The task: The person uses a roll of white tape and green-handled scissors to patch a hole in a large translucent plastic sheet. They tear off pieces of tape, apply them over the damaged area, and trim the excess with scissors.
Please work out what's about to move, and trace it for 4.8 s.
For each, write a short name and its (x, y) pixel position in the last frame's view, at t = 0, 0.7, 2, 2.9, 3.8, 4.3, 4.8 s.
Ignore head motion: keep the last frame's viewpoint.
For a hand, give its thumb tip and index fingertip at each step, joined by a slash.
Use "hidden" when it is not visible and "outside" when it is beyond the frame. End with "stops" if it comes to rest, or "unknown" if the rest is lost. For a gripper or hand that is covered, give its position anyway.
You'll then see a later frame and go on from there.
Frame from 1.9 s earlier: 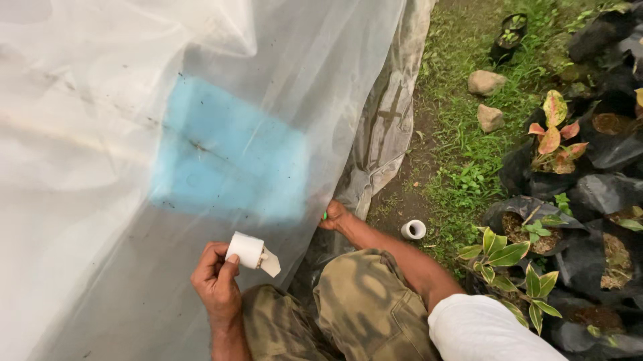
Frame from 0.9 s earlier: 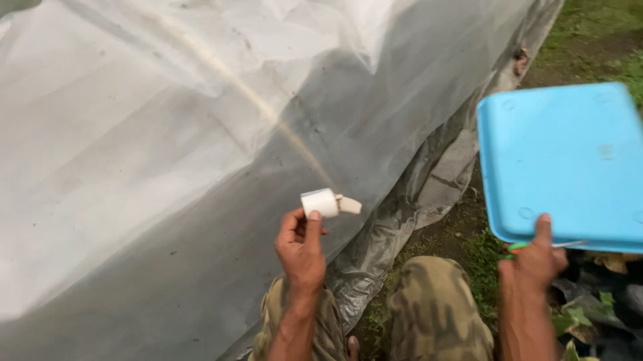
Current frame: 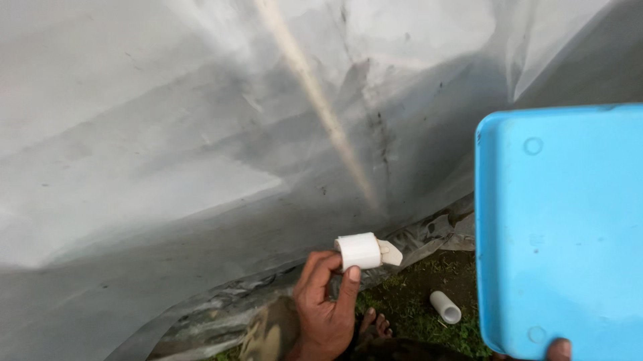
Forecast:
blue plastic tray: (578, 231) outside outside outside hidden hidden hidden
white tape roll: (359, 252) outside outside outside outside outside outside
left hand: (353, 266)/(352, 258) outside outside outside outside outside outside
right hand: (549, 341)/(541, 337) outside outside unknown

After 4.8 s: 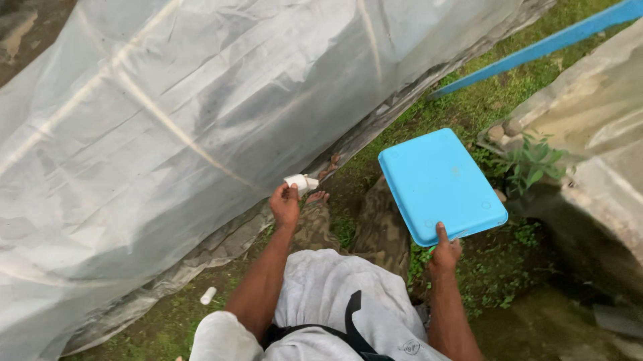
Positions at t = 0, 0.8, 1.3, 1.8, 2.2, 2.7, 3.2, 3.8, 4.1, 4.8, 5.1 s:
blue plastic tray: (442, 186) (462, 84) (426, 80) (445, 101) (448, 121) (434, 125) (428, 126) (427, 124) (429, 125) (395, 82) (385, 44)
white tape roll: (296, 183) (374, 144) (383, 128) (394, 125) (372, 118) (351, 111) (350, 108) (349, 109) (356, 118) (376, 143) (372, 140)
green-handled scissors: (435, 248) (485, 128) (475, 108) (496, 115) (475, 148) (453, 153) (447, 151) (446, 151) (448, 154) (408, 121) (403, 113)
large translucent plastic sheet: (201, 120) (201, 120) (201, 120) (201, 120) (201, 120) (201, 120) (201, 120) (201, 120) (355, 92) (389, 101) (378, 92)
left hand: (295, 183)/(293, 182) (374, 149)/(371, 149) (377, 124)/(377, 128) (395, 115)/(391, 118) (375, 108)/(372, 109) (363, 109)/(361, 107) (357, 104)/(357, 100) (355, 102)/(355, 99) (365, 105)/(364, 103) (393, 126)/(389, 123) (385, 124)/(383, 119)
right hand: (439, 220)/(443, 219) (475, 138)/(489, 128) (469, 120)/(476, 107) (474, 123)/(479, 116) (462, 144)/(466, 138) (443, 153)/(442, 151) (436, 150)/(436, 149) (431, 149)/(430, 149) (430, 150)/(430, 149) (408, 111)/(406, 109) (402, 89)/(398, 85)

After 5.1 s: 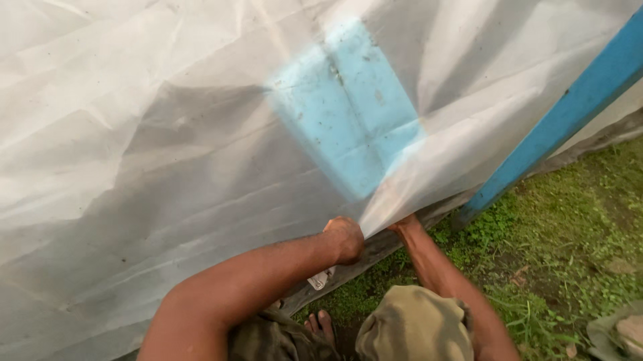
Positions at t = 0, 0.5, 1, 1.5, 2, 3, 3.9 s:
blue plastic tray: (345, 108) (335, 100) stops
white tape roll: (321, 277) (306, 250) (311, 239) (348, 159) (333, 117) (339, 118) (327, 103)
green-handled scissors: (400, 241) (383, 213) (409, 230) (378, 170) (388, 136) (373, 106) (370, 81)
large translucent plastic sheet: (251, 135) (259, 123) stops
left hand: (349, 251)/(351, 241) (336, 234)/(331, 234) (350, 223)/(321, 226) (325, 138)/(335, 144) (325, 122)/(322, 110) (330, 123)/(333, 109) (331, 97)/(328, 94)
right hand: (389, 194)/(385, 189) (381, 190)/(376, 185) (409, 204)/(407, 200) (363, 166)/(359, 157) (369, 124)/(364, 118) (351, 107)/(351, 111) (349, 85)/(352, 87)

